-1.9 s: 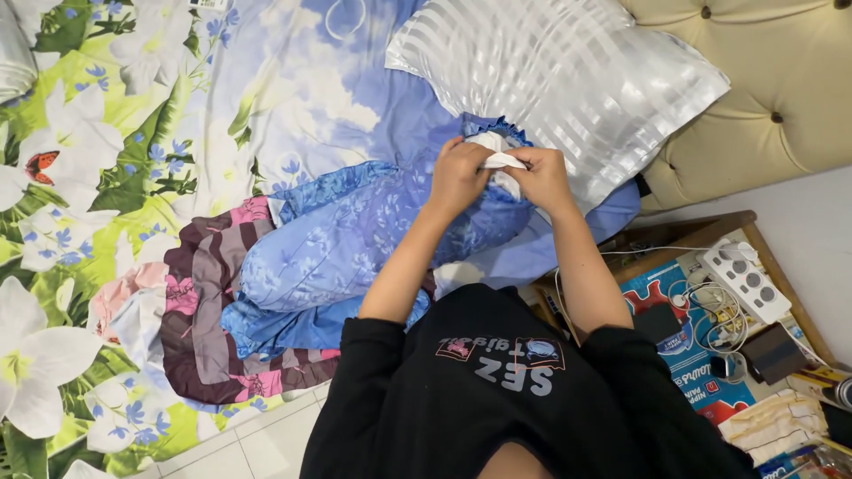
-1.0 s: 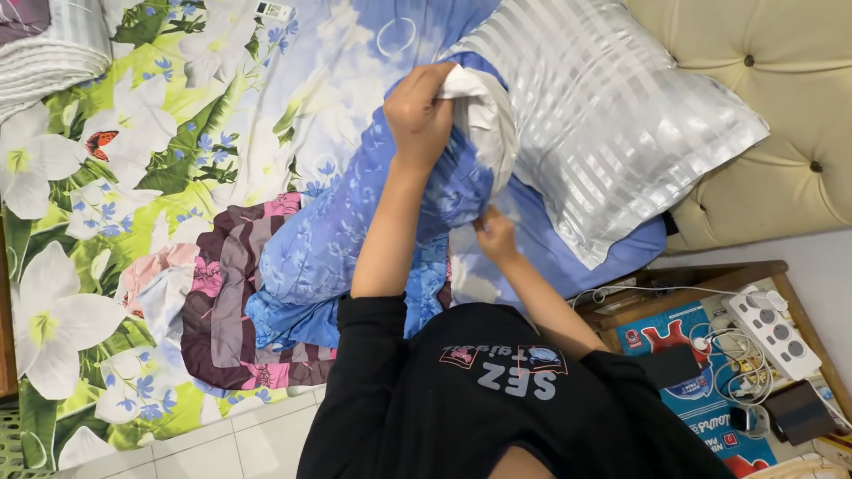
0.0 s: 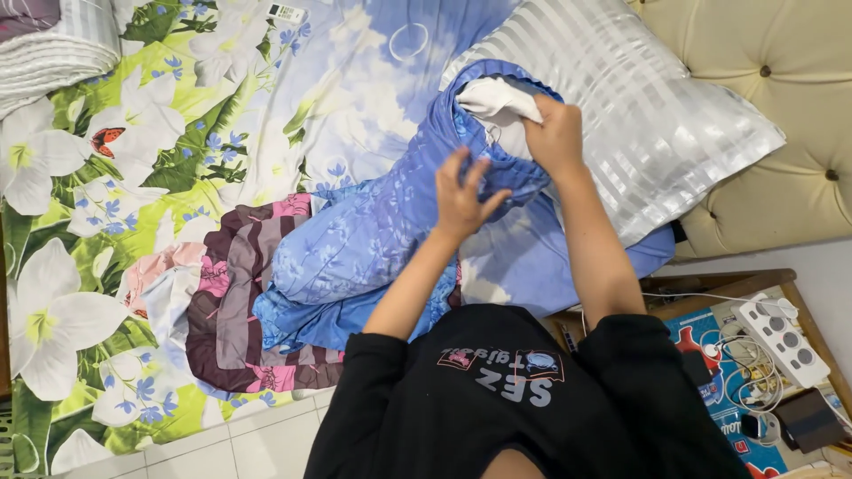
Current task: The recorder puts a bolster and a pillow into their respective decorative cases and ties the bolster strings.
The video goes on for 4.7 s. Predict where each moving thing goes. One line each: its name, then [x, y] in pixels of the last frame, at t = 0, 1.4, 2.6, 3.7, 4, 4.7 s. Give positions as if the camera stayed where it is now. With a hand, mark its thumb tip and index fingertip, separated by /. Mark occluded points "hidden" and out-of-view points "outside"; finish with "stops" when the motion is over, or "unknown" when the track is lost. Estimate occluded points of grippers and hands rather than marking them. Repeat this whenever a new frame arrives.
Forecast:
white bolster: [502, 109] [533, 224] [589, 224] [599, 223] [599, 227] [593, 191]
periwinkle floral bolster case: [386, 213] [397, 229] [432, 223] [428, 259] [429, 263] [433, 264]
left hand: [508, 191]/[484, 157] [523, 174]/[514, 174] [552, 166]/[543, 154] [511, 221]/[506, 219] [531, 220]/[520, 216] [509, 214]/[499, 205]
right hand: [521, 107]/[520, 100] [553, 230]/[552, 220] [551, 204]/[551, 200] [542, 226]/[544, 202] [546, 223]/[550, 227] [546, 186]/[552, 191]

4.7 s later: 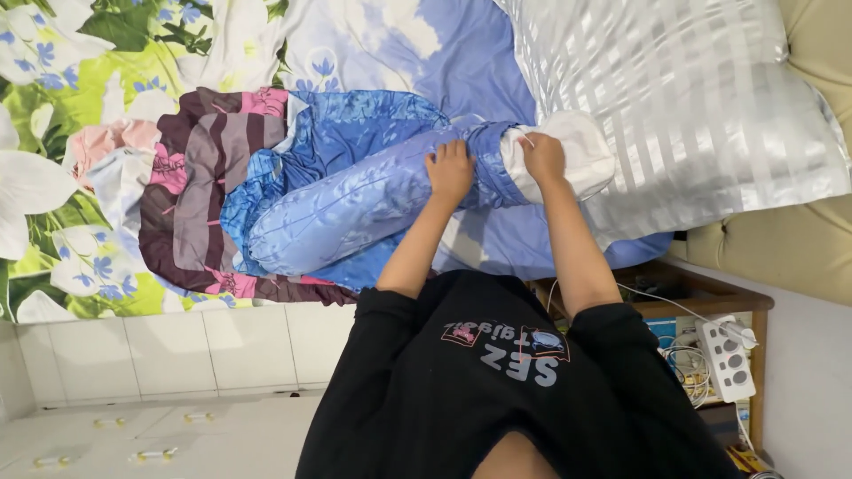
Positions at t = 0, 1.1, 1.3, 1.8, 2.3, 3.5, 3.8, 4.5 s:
white bolster: [570, 156] [551, 64] [558, 60] [554, 60] [554, 81] [575, 94] [594, 156] [580, 121]
periwinkle floral bolster case: [373, 197] [384, 142] [388, 141] [392, 139] [372, 143] [366, 151] [378, 171] [371, 161]
left hand: [470, 158]/[462, 145] [506, 143]/[515, 117] [506, 129]/[508, 111] [483, 130]/[483, 129] [415, 143]/[414, 142] [399, 154]/[403, 152] [442, 157]/[445, 148] [474, 133]/[473, 124]
right hand: [519, 136]/[525, 143] [530, 95]/[544, 52] [544, 98]/[588, 63] [578, 77]/[586, 70] [606, 59]/[618, 61] [526, 108]/[522, 100] [532, 131]/[536, 123] [522, 156]/[515, 126]

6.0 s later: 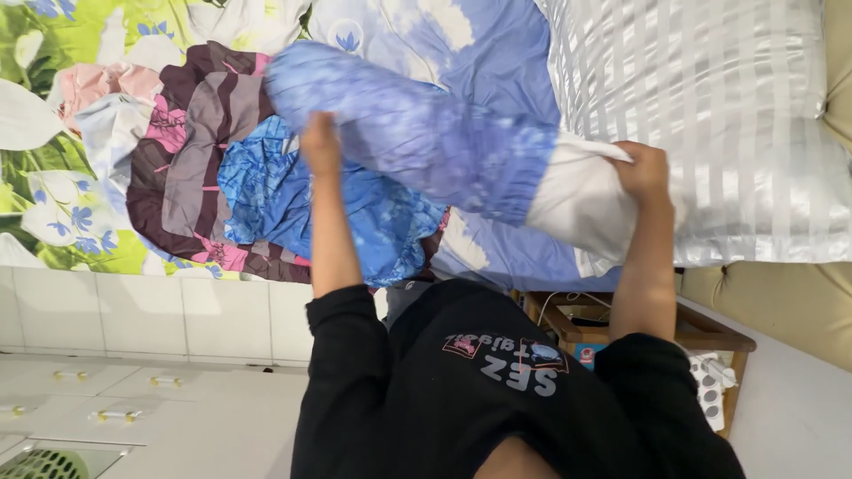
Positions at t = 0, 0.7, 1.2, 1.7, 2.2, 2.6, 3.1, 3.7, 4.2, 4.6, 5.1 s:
white bolster: [594, 194] [595, 188] [597, 187] [610, 187] [606, 181] [615, 189] [621, 205] [595, 164] [555, 158] [541, 161] [532, 152]
periwinkle floral bolster case: [410, 133] [403, 102] [409, 109] [428, 104] [428, 96] [438, 107] [466, 124] [460, 104] [431, 99] [424, 102] [410, 109]
left hand: [335, 119]/[334, 119] [490, 169]/[508, 126] [477, 163]/[485, 150] [451, 140]/[457, 140] [450, 127]/[455, 124] [375, 91]/[349, 80] [373, 75]/[340, 59] [330, 72]/[329, 77] [349, 84]/[341, 77] [309, 86]/[321, 91] [324, 94]/[320, 97]
right hand: [607, 153]/[605, 143] [509, 175]/[523, 150] [518, 189]/[539, 153] [577, 173]/[579, 157] [564, 163]/[570, 155] [530, 171]/[548, 154] [439, 113]/[449, 94] [377, 53]/[377, 45] [317, 40]/[320, 42] [328, 60]/[325, 53] [303, 69]/[310, 69]

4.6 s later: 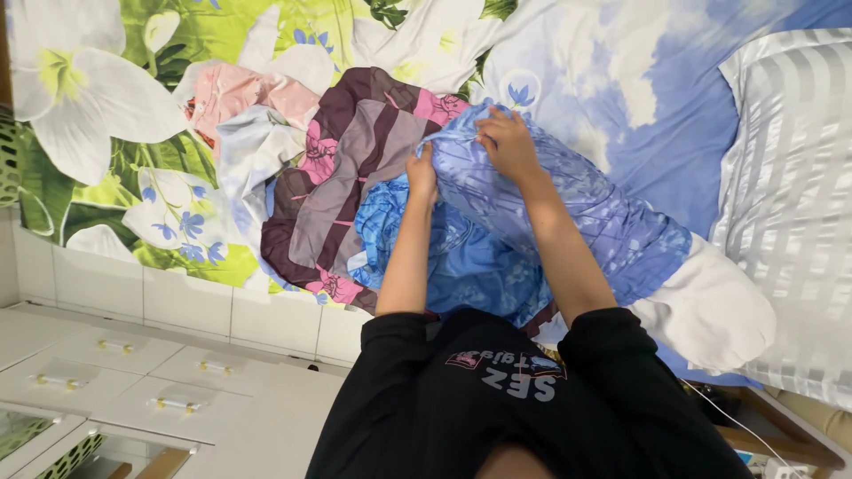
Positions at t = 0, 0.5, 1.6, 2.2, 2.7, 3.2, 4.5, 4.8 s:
white bolster: [706, 306] [701, 299] [714, 293] [701, 292] [710, 299] [702, 291] [691, 268] [691, 262]
periwinkle floral bolster case: [564, 197] [552, 204] [562, 201] [535, 187] [549, 188] [558, 191] [542, 161] [538, 151]
left hand: [426, 142]/[436, 147] [450, 162]/[443, 163] [456, 157]/[446, 151] [567, 224]/[585, 198] [569, 214]/[568, 210] [528, 182]/[529, 178] [534, 186]/[536, 183] [539, 158]/[541, 151]
right hand: [478, 144]/[476, 135] [449, 148]/[455, 147] [480, 147]/[481, 146] [609, 243]/[614, 239] [649, 266]/[664, 258] [676, 265]/[680, 265] [638, 255]/[645, 247] [646, 244]/[655, 236]

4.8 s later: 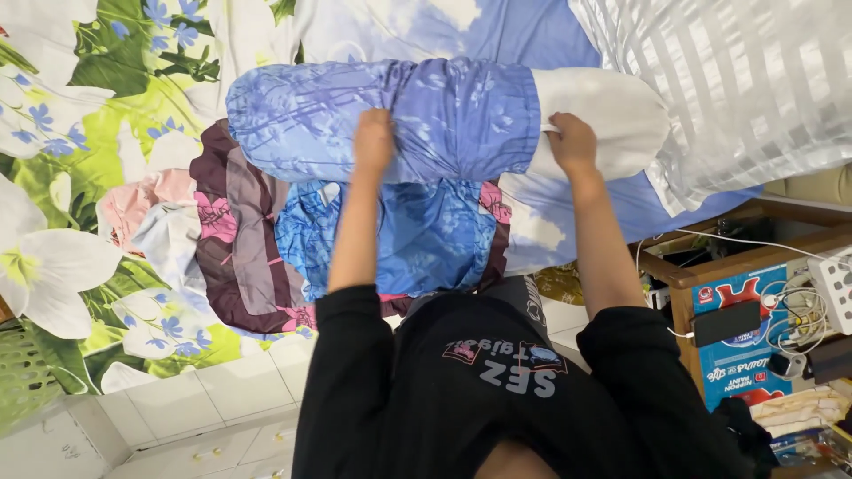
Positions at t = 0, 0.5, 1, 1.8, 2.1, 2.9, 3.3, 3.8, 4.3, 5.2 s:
white bolster: [599, 120] [597, 113] [622, 125] [601, 119] [596, 99] [578, 130] [570, 136] [574, 119] [580, 114] [605, 146]
periwinkle floral bolster case: [386, 120] [377, 109] [396, 104] [385, 116] [383, 94] [367, 113] [360, 128] [358, 114] [365, 109] [385, 130]
left hand: [392, 125]/[388, 118] [450, 153]/[454, 144] [380, 132]/[382, 126] [452, 143]/[452, 110] [451, 152]/[459, 123] [386, 129]/[382, 128] [399, 124]/[396, 126] [402, 113]/[395, 104] [425, 141]/[421, 117] [397, 150]/[397, 146]
right hand: [548, 131]/[549, 119] [525, 170]/[537, 136] [591, 118]/[589, 106] [524, 142]/[537, 111] [519, 149]/[526, 108] [576, 109]/[576, 101] [496, 163]/[492, 145] [495, 147]/[490, 107] [501, 119]/[494, 96] [527, 132]/[522, 121]

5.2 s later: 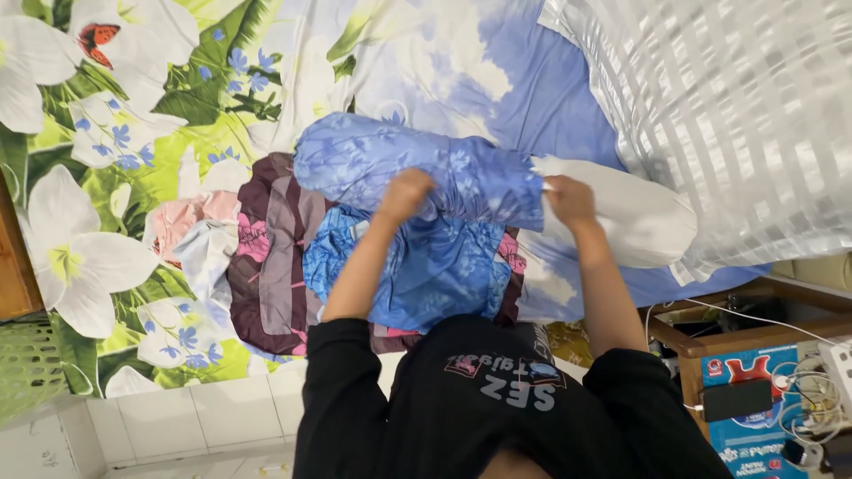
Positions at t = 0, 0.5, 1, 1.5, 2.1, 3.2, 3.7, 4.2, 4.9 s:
white bolster: [618, 210] [622, 222] [613, 217] [613, 215] [613, 197] [633, 150] [645, 176] [612, 216] [622, 198]
periwinkle floral bolster case: [419, 170] [431, 186] [418, 182] [420, 178] [422, 161] [437, 111] [446, 132] [412, 189] [422, 173]
left hand: [427, 189]/[428, 186] [369, 178]/[361, 182] [467, 196]/[466, 185] [402, 178]/[394, 177] [448, 183]/[441, 170] [454, 149]/[456, 142] [402, 148]/[399, 147] [397, 174]/[394, 176] [460, 209]/[460, 188]
right hand: [547, 189]/[543, 179] [563, 199]/[560, 187] [535, 195]/[534, 181] [547, 189]/[549, 187] [557, 160]/[560, 158] [561, 165]/[565, 160] [612, 156]/[615, 150] [563, 180]/[567, 177] [538, 207]/[556, 172]

